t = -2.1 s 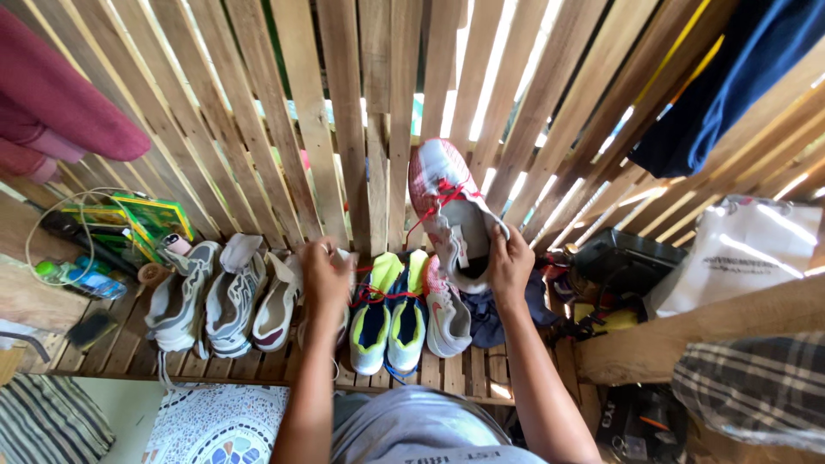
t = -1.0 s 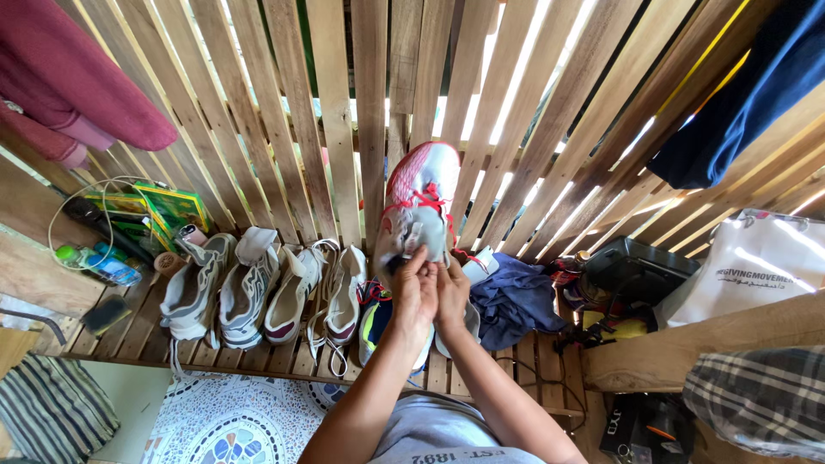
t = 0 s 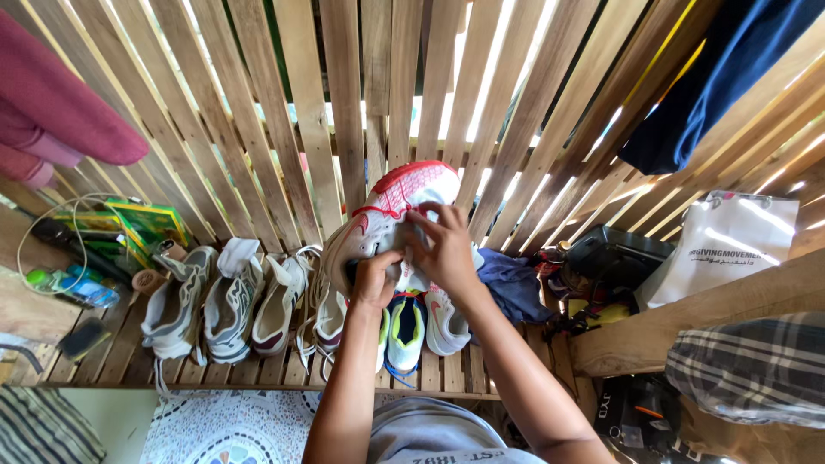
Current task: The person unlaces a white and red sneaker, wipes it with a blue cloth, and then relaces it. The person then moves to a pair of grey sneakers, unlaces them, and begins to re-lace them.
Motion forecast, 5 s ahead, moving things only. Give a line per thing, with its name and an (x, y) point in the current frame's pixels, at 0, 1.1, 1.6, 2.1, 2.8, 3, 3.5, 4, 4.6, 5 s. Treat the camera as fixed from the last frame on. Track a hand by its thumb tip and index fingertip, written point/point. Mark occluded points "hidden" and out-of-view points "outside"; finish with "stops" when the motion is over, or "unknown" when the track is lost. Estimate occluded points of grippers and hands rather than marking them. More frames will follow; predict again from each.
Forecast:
white and red sneaker: (384, 222) (359, 222) (357, 221) (359, 220) (373, 221) (381, 219) (371, 223) (361, 228) (339, 227) (362, 219)
red shoelace: (397, 214) (381, 216) (382, 208) (389, 217) (398, 220) (420, 202) (396, 221) (421, 210) (423, 203) (397, 218)
left hand: (399, 253)/(403, 240) (363, 247)/(362, 235) (364, 244)/(371, 238) (346, 229)/(356, 222) (355, 224)/(366, 220) (371, 225)/(382, 221) (386, 242)/(375, 224) (383, 242)/(370, 224) (369, 238)/(366, 232) (376, 229)/(369, 218)
right hand: (414, 238)/(411, 212) (423, 235)/(431, 223) (409, 232)/(409, 211) (435, 243)/(434, 228) (422, 246)/(430, 240) (435, 200)/(448, 202) (428, 226)/(417, 225) (460, 224)/(461, 203) (459, 206)/(450, 213) (422, 225)/(419, 216)

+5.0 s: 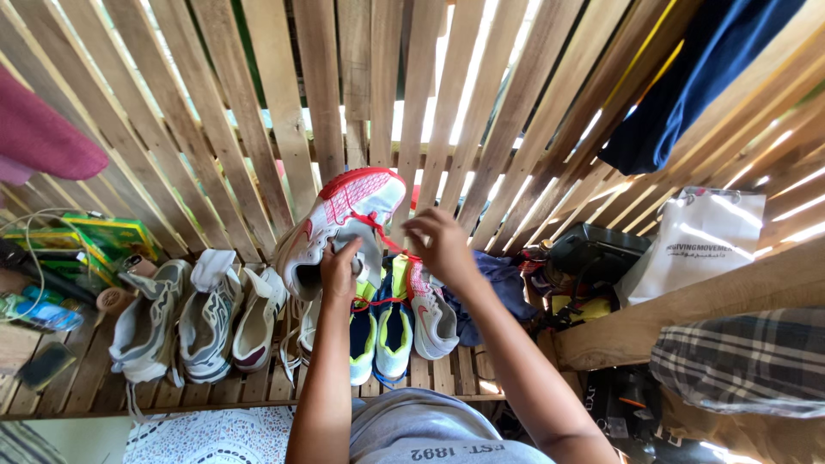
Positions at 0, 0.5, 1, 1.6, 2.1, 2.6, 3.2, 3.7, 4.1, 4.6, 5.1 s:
white and red sneaker: (343, 228) (359, 232) (364, 229) (362, 225) (362, 224) (311, 216) (334, 228) (331, 233) (331, 239) (329, 237) (350, 239)
red shoelace: (382, 232) (367, 234) (379, 223) (386, 232) (371, 215) (346, 240) (343, 229) (347, 241) (354, 244) (351, 241) (364, 234)
left hand: (359, 239)/(350, 227) (342, 236)/(364, 223) (351, 232)/(364, 225) (347, 234)/(358, 220) (345, 233)/(358, 217) (278, 236)/(287, 217) (307, 239)/(320, 223) (299, 239)/(312, 231) (292, 232)/(310, 218) (288, 233)/(315, 216) (329, 235)/(352, 225)
right hand: (406, 234)/(402, 224) (374, 254)/(369, 248) (387, 229)/(388, 219) (394, 233)/(389, 209) (386, 234)/(379, 213) (417, 290)/(435, 284) (362, 267)/(355, 242) (364, 290)/(371, 275) (386, 268)/(381, 258) (410, 234)/(408, 221) (363, 234)/(369, 229)

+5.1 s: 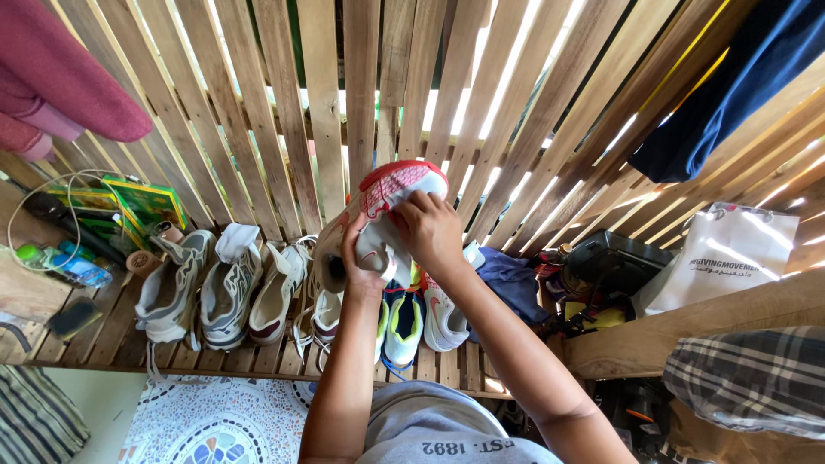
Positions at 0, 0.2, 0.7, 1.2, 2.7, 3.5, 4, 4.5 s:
white and red sneaker: (378, 222) (379, 220) (339, 216) (380, 213) (337, 233) (424, 260) (513, 305) (543, 327)
red shoelace: (393, 217) (400, 217) (423, 243) (409, 211) (417, 252) (432, 264) (506, 241) (526, 242)
left hand: (357, 216)/(381, 208) (346, 213)/(377, 206) (301, 216)/(327, 196) (353, 204)/(383, 192) (315, 226)/(331, 218) (392, 263)/(406, 258) (470, 290)/(493, 279) (506, 299)/(536, 297)
right hand: (393, 216)/(399, 212) (416, 229)/(420, 221) (523, 227)/(526, 223) (411, 209)/(415, 203) (510, 236)/(503, 231) (434, 263)/(442, 258) (500, 239)/(507, 244) (521, 250)/(528, 241)

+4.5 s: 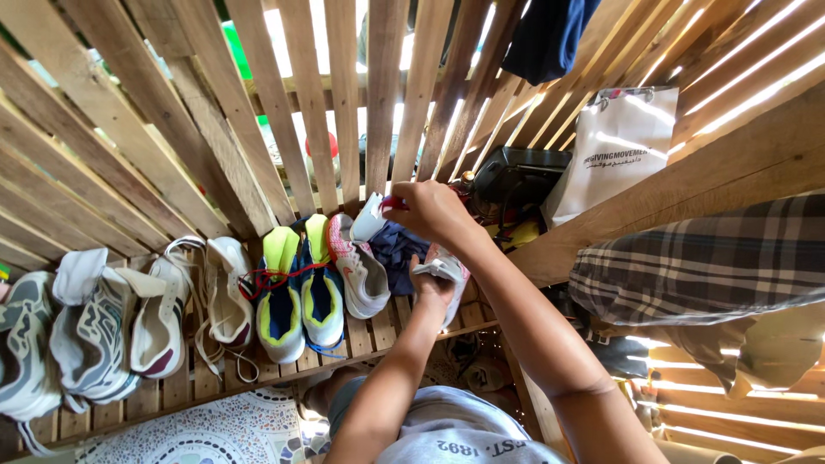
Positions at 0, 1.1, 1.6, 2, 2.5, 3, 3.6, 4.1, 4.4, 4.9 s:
white and red sneaker: (445, 280) (285, 351) stops
red shoelace: (392, 205) (320, 225) (276, 222) (280, 210) (281, 218) (333, 184) (347, 245) (242, 225) outside (156, 266)
blue cloth: (397, 253) (399, 218) (387, 213) (378, 224) (364, 241) (421, 255) (379, 231) (413, 183) (420, 190) (410, 202)
left hand: (414, 253)/(443, 242) (269, 197)/(271, 192) (243, 189)/(241, 187) (257, 183)/(251, 178) (267, 199)/(267, 196) (331, 187)/(340, 182) (331, 250)/(340, 250) (48, 277)/(59, 271) outside (225, 176)/(231, 171)
right hand: (387, 215)/(395, 201) (389, 209)/(395, 214) (425, 172)/(411, 163) (384, 158)/(382, 128) (397, 223)/(379, 218) (398, 244)/(376, 243) (384, 187)/(369, 187) (444, 141)/(440, 148) (464, 152)/(455, 146) (412, 174)/(393, 174)

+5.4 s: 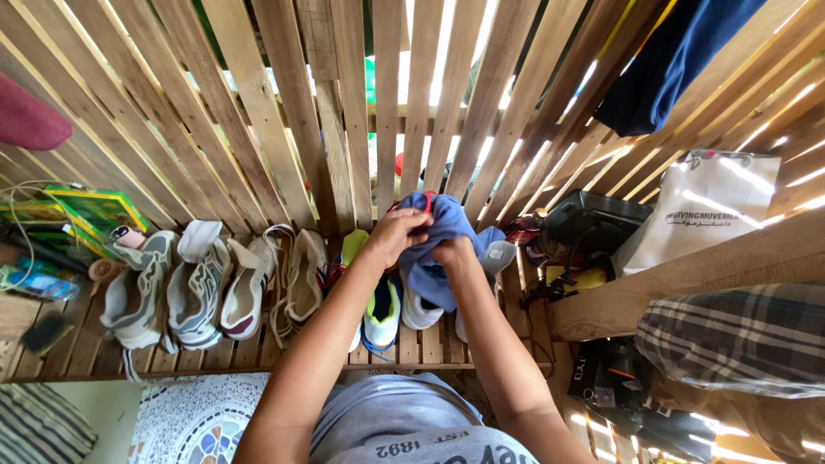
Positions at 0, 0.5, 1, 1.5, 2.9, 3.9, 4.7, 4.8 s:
red shoelace: (427, 206) (402, 231) (370, 224) (337, 237) (404, 256) (417, 270) stops
red shoelace: (335, 273) (335, 273) (335, 273) (335, 273) (335, 273) (335, 273) (356, 265) (356, 269)
blue cloth: (438, 238) (461, 229) (534, 202) (638, 246) (503, 342) (511, 330) stops
left hand: (420, 215)/(426, 218) (363, 239)/(362, 246) (233, 244)/(234, 248) (351, 216)/(351, 225) (382, 280)/(380, 270) (416, 252)/(419, 257) (369, 282)/(365, 268) (365, 285)/(362, 274)
right hand: (433, 201)/(424, 203) (472, 180)/(480, 192) (568, 159)/(565, 180) (678, 213)/(665, 228) (498, 282)/(500, 283) (401, 282)/(405, 263) (420, 298)/(423, 305) (420, 282)/(423, 293)

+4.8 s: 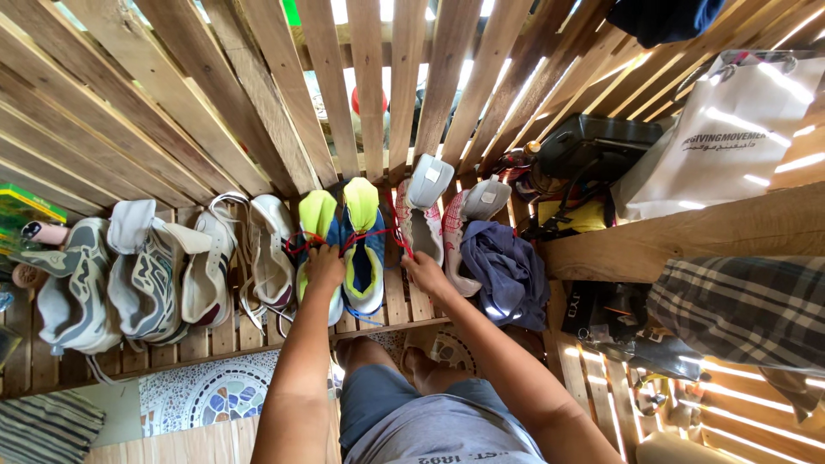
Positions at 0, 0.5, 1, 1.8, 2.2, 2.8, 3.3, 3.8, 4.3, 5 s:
white and red sneaker: (464, 232) (464, 232) (464, 232) (464, 232) (498, 265) (242, 235) (287, 214) (309, 224) (353, 256) (413, 225)
red shoelace: (400, 242) (394, 175) (414, 220) (692, 204) (634, 200) (600, 131) (531, 187) (465, 277) (458, 283) (458, 283)
red shoelace: (329, 242) (380, 239) (413, 220) (704, 206) (639, 201) (602, 133) (531, 187) (465, 277) (458, 283) (458, 283)
blue cloth: (504, 272) (504, 272) (504, 272) (504, 272) (518, 264) (284, 192) (321, 195) (345, 218) (389, 213) (468, 194)
left hand: (342, 259)/(337, 247) (376, 222)/(383, 232) (407, 223)/(419, 221) (511, 308)/(510, 264) (518, 280)/(515, 247) (278, 250)/(245, 225) (313, 261)/(305, 236) (333, 276)/(334, 250) (355, 298)/(349, 252) (383, 266)/(395, 217)
right hand: (402, 255)/(407, 266) (398, 194)/(395, 199) (424, 242)/(429, 225) (692, 194)/(683, 204) (643, 173)/(638, 180) (626, 109)/(618, 119) (558, 174)/(555, 181) (457, 277)/(465, 274) (406, 212)/(407, 202) (449, 235)/(431, 206)

